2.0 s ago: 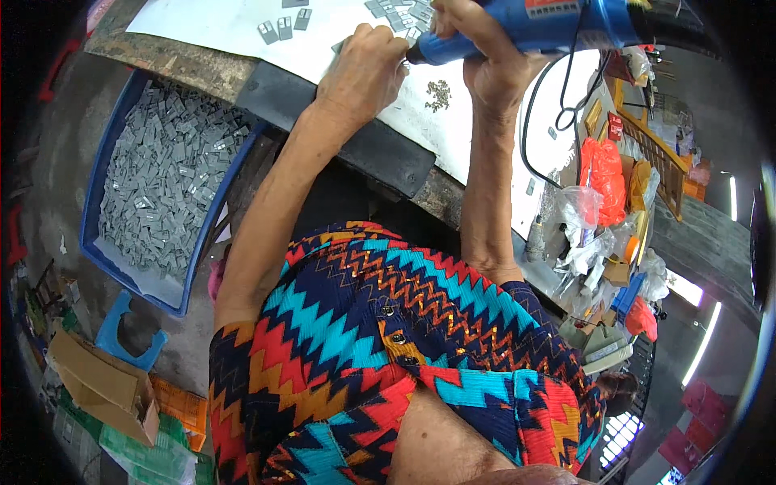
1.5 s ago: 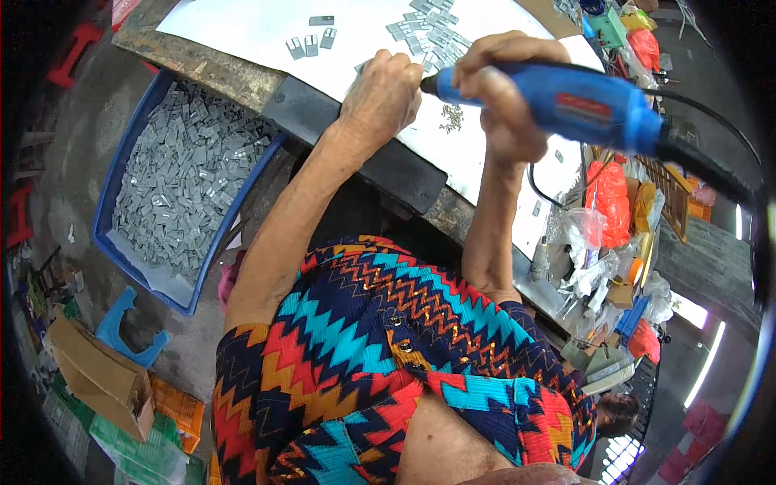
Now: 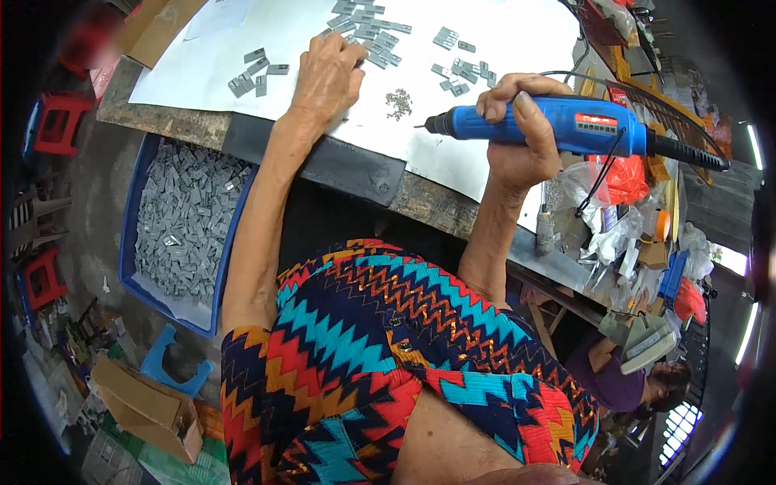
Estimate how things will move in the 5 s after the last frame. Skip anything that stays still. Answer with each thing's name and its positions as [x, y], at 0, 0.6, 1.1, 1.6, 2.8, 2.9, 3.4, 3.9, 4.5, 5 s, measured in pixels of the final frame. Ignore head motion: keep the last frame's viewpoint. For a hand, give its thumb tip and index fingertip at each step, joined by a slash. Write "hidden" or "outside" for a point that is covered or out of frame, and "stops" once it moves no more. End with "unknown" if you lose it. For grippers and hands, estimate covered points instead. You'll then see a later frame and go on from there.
blue electric screwdriver: [558, 126] [545, 107] [532, 101] [543, 120] [547, 124] [546, 124] [545, 126] [545, 126] [553, 128] [548, 114]
left hand: [355, 69]/[365, 52] [348, 76]/[348, 62] [348, 77]/[348, 65] [402, 124]/[403, 106] [404, 120]/[399, 111] [403, 121]/[398, 112] [404, 124]/[400, 116] [388, 136]/[391, 113] outside outside
right hand: [524, 108]/[530, 80] [502, 85]/[502, 59] [483, 81]/[486, 56] [535, 97]/[537, 67] [552, 107]/[554, 76] unknown

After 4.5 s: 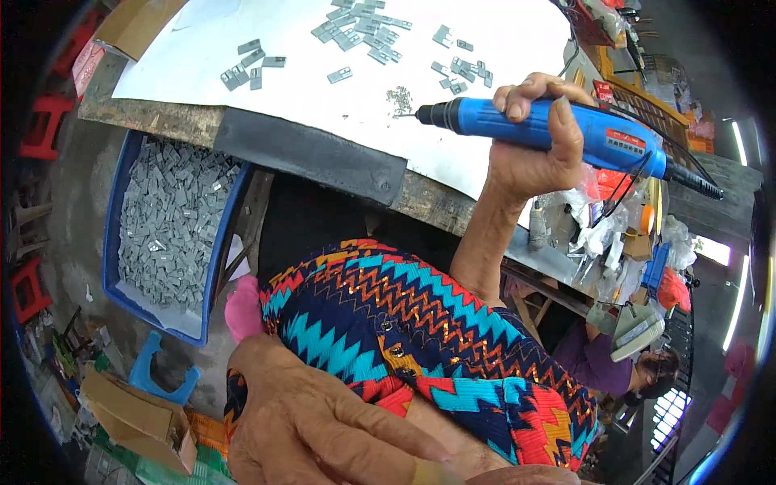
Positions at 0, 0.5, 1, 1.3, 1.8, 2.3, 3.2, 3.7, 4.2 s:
blue electric screwdriver: [558, 130] [553, 116] [519, 55] [487, 9] outside outside outside outside [502, 22]
left hand: outside outside [334, 77]/[332, 59] [340, 75]/[335, 63] [340, 77]/[335, 71] [338, 77]/[335, 70] [341, 76]/[334, 71] stops
right hand: [563, 116]/[564, 88] [542, 98]/[554, 69] [486, 32]/[481, 4] outside outside outside outside outside outside

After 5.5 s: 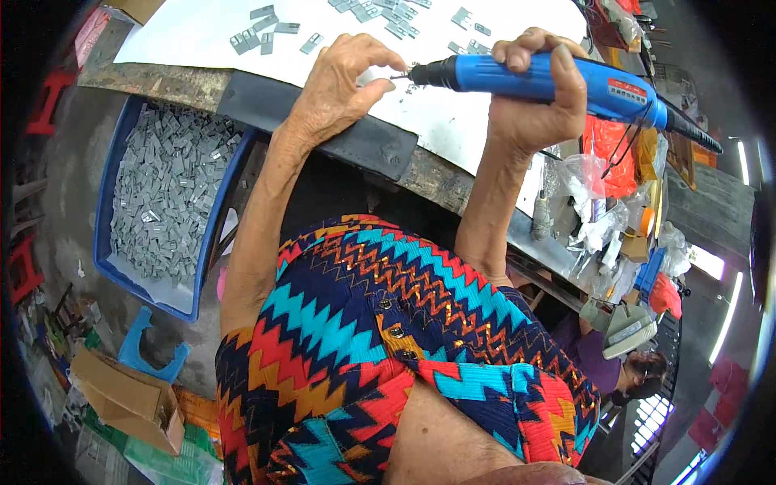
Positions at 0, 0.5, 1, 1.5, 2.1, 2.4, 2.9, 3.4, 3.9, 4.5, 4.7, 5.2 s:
blue electric screwdriver: [558, 84] [559, 79] [570, 89] [585, 108] [581, 108] [584, 110] [588, 116] [586, 118] [581, 117] [535, 21] [513, 1] outside
small gray plate: hidden hidden hidden hidden hidden hidden hidden hidden [385, 43] [378, 61] stops
left hand: [378, 79]/[394, 68] [390, 81]/[388, 70] [390, 88]/[384, 79] [388, 92]/[383, 78] [391, 96]/[387, 78] [398, 101]/[401, 76] [382, 34]/[396, 28] [377, 35]/[393, 29] [375, 38]/[382, 30] [369, 62]/[368, 54] stops
right hand: [564, 61]/[555, 39] [571, 64]/[564, 45] [595, 79]/[585, 52] [625, 113]/[613, 79] [617, 113]/[608, 80] [619, 117]/[611, 82] [612, 109]/[616, 87] [604, 109]/[603, 87] [596, 105]/[597, 81] outside outside outside

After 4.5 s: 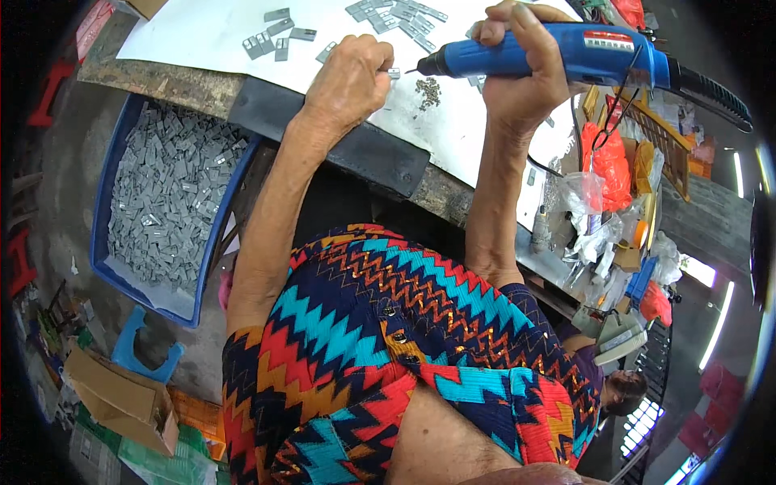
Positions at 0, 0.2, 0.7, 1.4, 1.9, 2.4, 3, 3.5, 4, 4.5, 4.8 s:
blue electric screwdriver: [560, 55] [543, 34] [524, 28] [525, 29] [515, 19] [514, 29] [524, 53] [581, 104] [570, 128] [572, 140] [575, 141]
small gray plate: [393, 74] [394, 75] [392, 76] [395, 75] [397, 74] hidden hidden hidden [348, 58] [317, 45] [317, 45]
left hand: [383, 74]/[383, 65] [386, 73]/[385, 64] [385, 74]/[385, 65] [386, 72]/[386, 64] [384, 74]/[382, 67] [392, 73]/[386, 66] [388, 72]/[382, 70] [390, 70]/[381, 63] [344, 56]/[341, 45] [405, 109]/[413, 92] [421, 118]/[411, 102]
right hand: [528, 17]/[529, 8] outside outside [456, 1]/outside [427, 0]/outside [422, 17]/[453, 0] [418, 40]/[457, 15] [573, 89]/[575, 51] [536, 106]/[537, 79] [574, 121]/[575, 95] [579, 129]/[583, 103]

